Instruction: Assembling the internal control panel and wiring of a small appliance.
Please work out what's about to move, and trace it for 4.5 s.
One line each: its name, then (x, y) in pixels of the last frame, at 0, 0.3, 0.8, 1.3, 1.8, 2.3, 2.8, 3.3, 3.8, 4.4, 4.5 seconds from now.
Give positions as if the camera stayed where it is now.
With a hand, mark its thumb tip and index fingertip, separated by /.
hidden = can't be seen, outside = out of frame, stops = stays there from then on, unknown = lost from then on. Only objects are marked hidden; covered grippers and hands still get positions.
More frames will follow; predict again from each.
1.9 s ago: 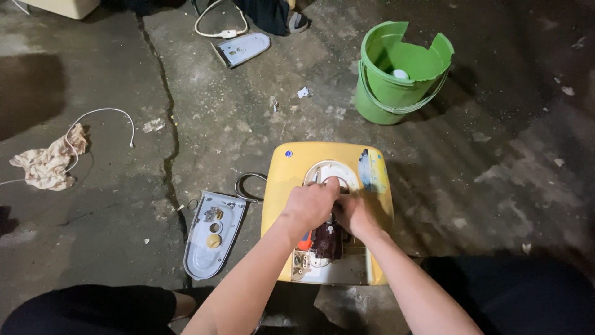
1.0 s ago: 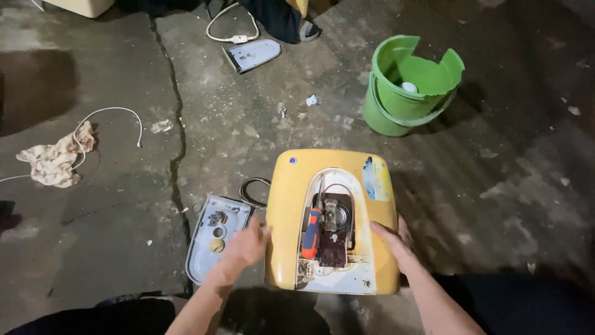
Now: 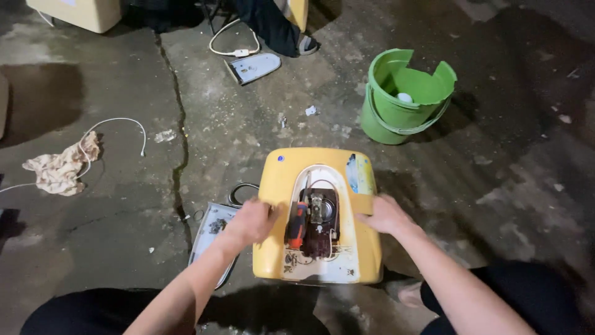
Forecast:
dark control panel with wiring: (319, 222) (318, 216) (303, 209) (303, 212) (309, 215) (301, 212) stops
left hand: (282, 209)/(268, 222) (308, 182)/(307, 193) (305, 199)/(306, 194) (314, 199)/(311, 196) (268, 164)/(275, 166) (313, 204)/(315, 193) (305, 204)/(307, 197) stops
right hand: (353, 216)/(365, 203) (334, 215)/(328, 207) (316, 211)/(318, 211) (316, 214)/(325, 217) (318, 209)/(312, 199) (315, 211)/(315, 206) (307, 209)/(314, 211) (313, 210)/(317, 209) stops

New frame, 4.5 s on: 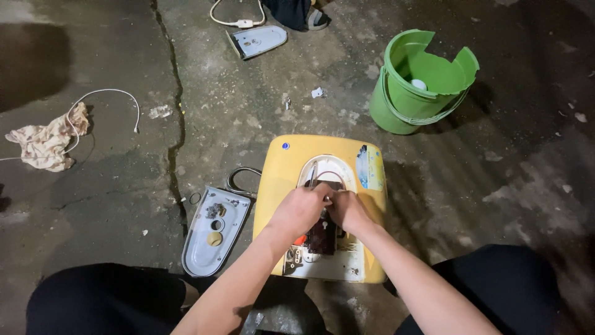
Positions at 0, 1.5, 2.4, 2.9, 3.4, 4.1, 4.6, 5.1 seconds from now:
left hand: (323, 204)/(325, 196) (324, 203)/(324, 196) (317, 198)/(320, 194) (320, 202)/(323, 201) (320, 208)/(326, 202) (318, 215)/(330, 193) (305, 195)/(306, 188) (301, 220)/(307, 213)
right hand: (328, 205)/(331, 207) (322, 202)/(327, 193) (329, 202)/(331, 196) (335, 208)/(335, 212) (334, 208)/(340, 207) (332, 204)/(338, 206) (321, 214)/(322, 213) (340, 216)/(323, 203)

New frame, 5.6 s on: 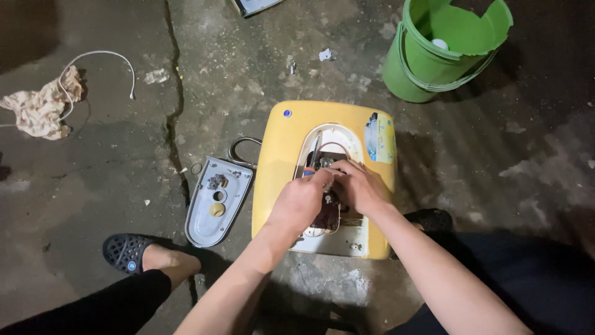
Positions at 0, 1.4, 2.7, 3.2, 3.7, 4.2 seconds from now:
left hand: (318, 187)/(328, 180) (329, 174)/(330, 168) (313, 182)/(321, 176) (318, 183)/(322, 174) (317, 184)/(316, 178) (309, 187)/(319, 177)
right hand: (334, 188)/(330, 179) (333, 185)/(340, 182) (343, 190)/(343, 177) (343, 193)/(358, 167) (340, 194)/(349, 170) (342, 196)/(353, 175)

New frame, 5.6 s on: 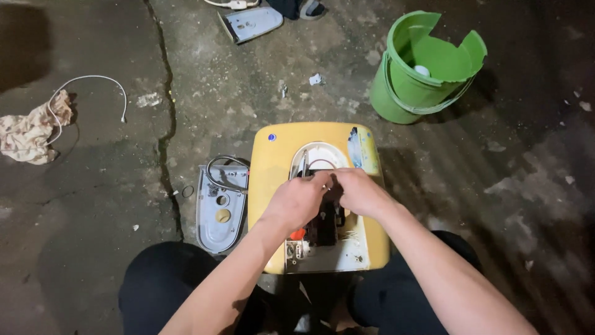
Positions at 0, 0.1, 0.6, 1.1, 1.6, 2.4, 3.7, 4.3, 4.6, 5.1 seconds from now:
left hand: (322, 191)/(322, 187) (324, 190)/(323, 184) (325, 187)/(332, 180) (329, 188)/(334, 178) (325, 188)/(334, 183) (331, 188)/(334, 181) (310, 199)/(325, 194) (313, 193)/(325, 190) (318, 194)/(328, 191) (324, 191)/(323, 192)
right hand: (344, 193)/(330, 187) (340, 195)/(330, 194) (322, 195)/(330, 199) (333, 195)/(332, 202) (323, 201)/(333, 200) (330, 195)/(332, 199) (324, 195)/(327, 201) (332, 202)/(336, 193) (329, 198)/(335, 199) (326, 196)/(336, 198)

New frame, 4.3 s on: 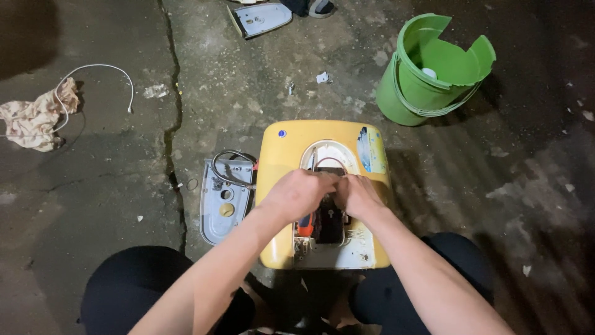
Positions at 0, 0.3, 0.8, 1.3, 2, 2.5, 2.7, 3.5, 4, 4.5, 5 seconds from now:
left hand: (322, 189)/(334, 186) (327, 190)/(337, 187) (334, 188)/(332, 189) (333, 181)/(334, 179) (334, 187)/(336, 186) (337, 190)/(337, 187) (336, 188)/(335, 188) (332, 186)/(336, 181) (336, 189)/(340, 187) stops
right hand: (339, 199)/(343, 190) (336, 195)/(341, 196) (333, 193)/(342, 196) (331, 193)/(343, 193) (331, 198)/(341, 196) (327, 197)/(337, 190) (332, 195)/(339, 190) (346, 190)/(340, 191) (341, 188)/(334, 180) (337, 204)/(335, 189) (335, 195)/(338, 196)

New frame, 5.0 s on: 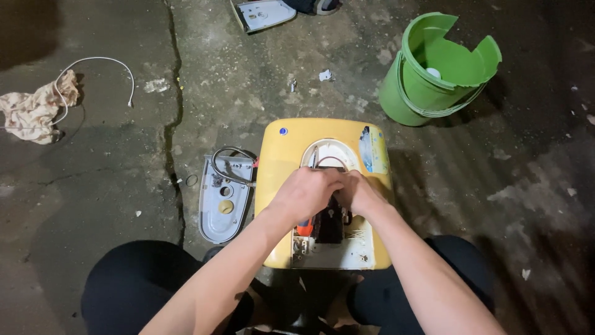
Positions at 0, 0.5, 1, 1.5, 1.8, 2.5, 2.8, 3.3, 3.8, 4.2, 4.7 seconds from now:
left hand: (340, 185)/(333, 190) (341, 186)/(338, 189) (335, 187)/(334, 191) (339, 182)/(343, 179) (337, 182)/(341, 182) (345, 194)/(351, 195) (338, 180)/(343, 180) (342, 185)/(342, 187) (338, 185)/(341, 187) (340, 183)/(342, 184) (339, 181)/(343, 180)
right hand: (336, 192)/(340, 194) (334, 198)/(340, 193) (336, 195)/(345, 195) (340, 191)/(337, 189) (339, 191)/(340, 192) (330, 194)/(328, 190) (335, 194)/(340, 189) stops

